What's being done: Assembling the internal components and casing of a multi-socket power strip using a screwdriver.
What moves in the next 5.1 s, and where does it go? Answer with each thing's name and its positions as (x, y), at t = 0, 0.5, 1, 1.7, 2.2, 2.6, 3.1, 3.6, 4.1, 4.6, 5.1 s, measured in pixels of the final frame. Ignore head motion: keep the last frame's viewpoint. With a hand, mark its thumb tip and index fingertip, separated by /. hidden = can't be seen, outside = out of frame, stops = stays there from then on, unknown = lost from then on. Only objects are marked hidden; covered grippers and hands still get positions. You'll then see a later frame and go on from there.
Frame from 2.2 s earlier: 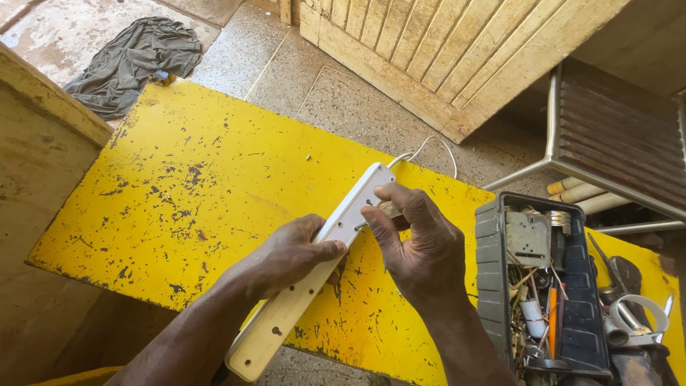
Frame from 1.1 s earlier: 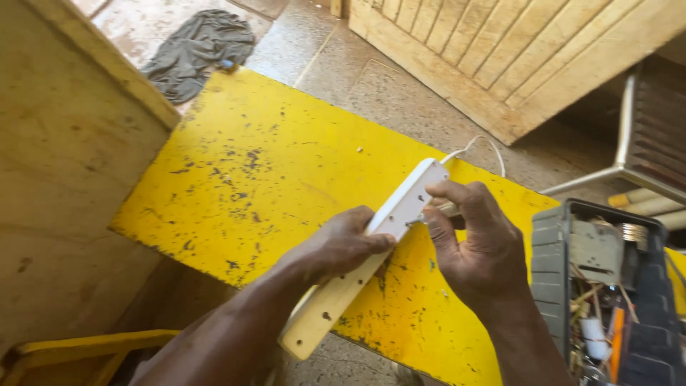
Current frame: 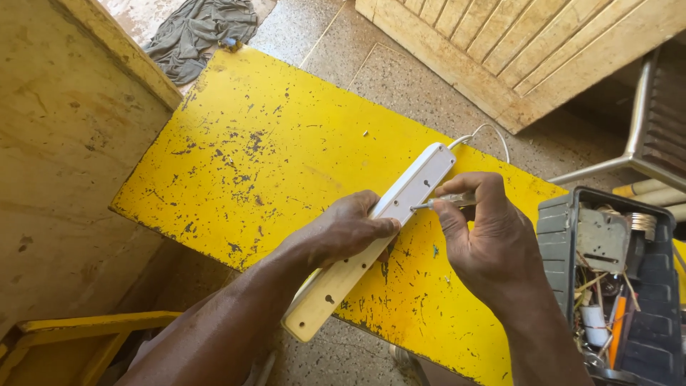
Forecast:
clear-handled tester screwdriver: (449, 200) (450, 198) (453, 198) (516, 211) (482, 223) (473, 221) (462, 220) (461, 209) (466, 209) (458, 204) (556, 210)
right hand: (437, 210)/(451, 191) (431, 204)/(452, 180) (424, 194)/(454, 191) (500, 207)/(539, 188) (473, 232)/(492, 203) (463, 230)/(481, 209) (444, 228)/(463, 212) (440, 216)/(460, 199) (445, 210)/(472, 203) (441, 212)/(456, 190) (525, 201)/(523, 187)

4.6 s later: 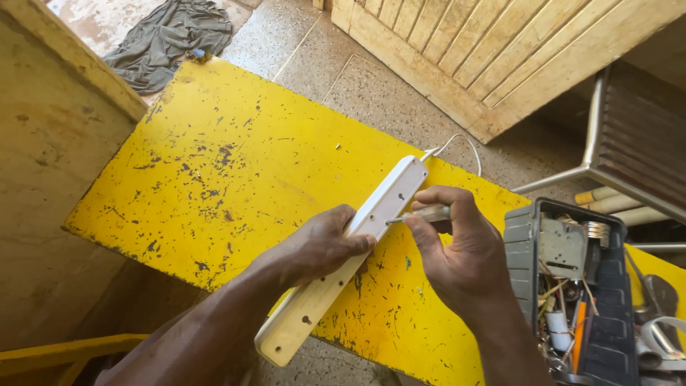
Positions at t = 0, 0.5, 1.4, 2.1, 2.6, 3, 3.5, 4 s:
white power strip: (343, 259) (346, 258) (351, 242) (352, 242) (352, 245) (359, 233) stops
clear-handled tester screwdriver: (426, 216) (516, 221) (420, 281) (357, 282) (385, 254) (397, 257) (366, 268) (361, 271)
left hand: (375, 240)/(368, 233) (375, 239)/(369, 234) (368, 228)/(369, 223) (370, 228)/(366, 223) (369, 226)/(369, 223) (370, 216)/(369, 213) stops
right hand: (410, 224)/(423, 201) (487, 212)/(486, 198) (405, 283)/(412, 292) (336, 284)/(346, 291) (360, 249)/(368, 272) (389, 265)/(388, 228) (371, 275)/(375, 248) (362, 280)/(360, 254)

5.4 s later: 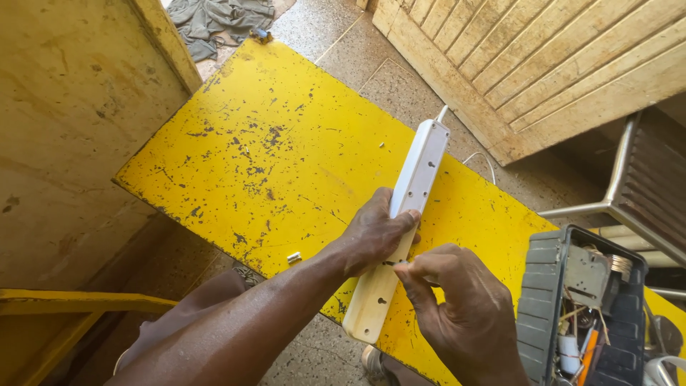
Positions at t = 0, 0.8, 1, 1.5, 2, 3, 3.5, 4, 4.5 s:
white power strip: (398, 229) (400, 220) (400, 211) stops
clear-handled tester screwdriver: (422, 273) (458, 278) (447, 279) (437, 272) (427, 273) (422, 267) (413, 265) (416, 267) (433, 263)
left hand: (417, 210)/(407, 205) (423, 211)/(411, 198) (425, 207)/(411, 188) stops
right hand: (400, 274)/(416, 273) (451, 282)/(470, 261) (437, 288)/(453, 266) (428, 285)/(441, 265) (417, 284)/(431, 268) (401, 274)/(421, 256) (413, 282)/(417, 269) (416, 281)/(425, 271) (420, 273)/(445, 239)

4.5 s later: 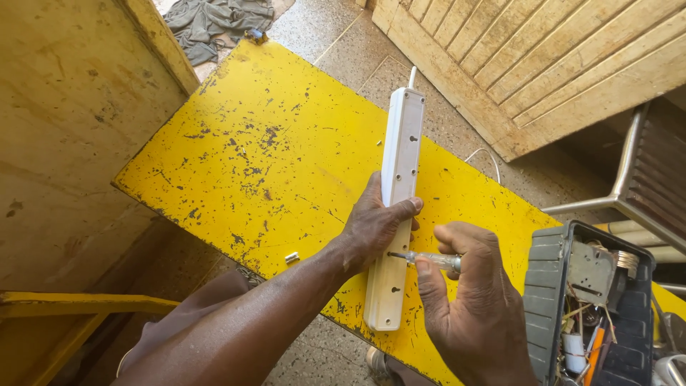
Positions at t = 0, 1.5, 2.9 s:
right hand: (419, 270)/(443, 235) (408, 274)/(423, 258) (400, 269)/(430, 261)

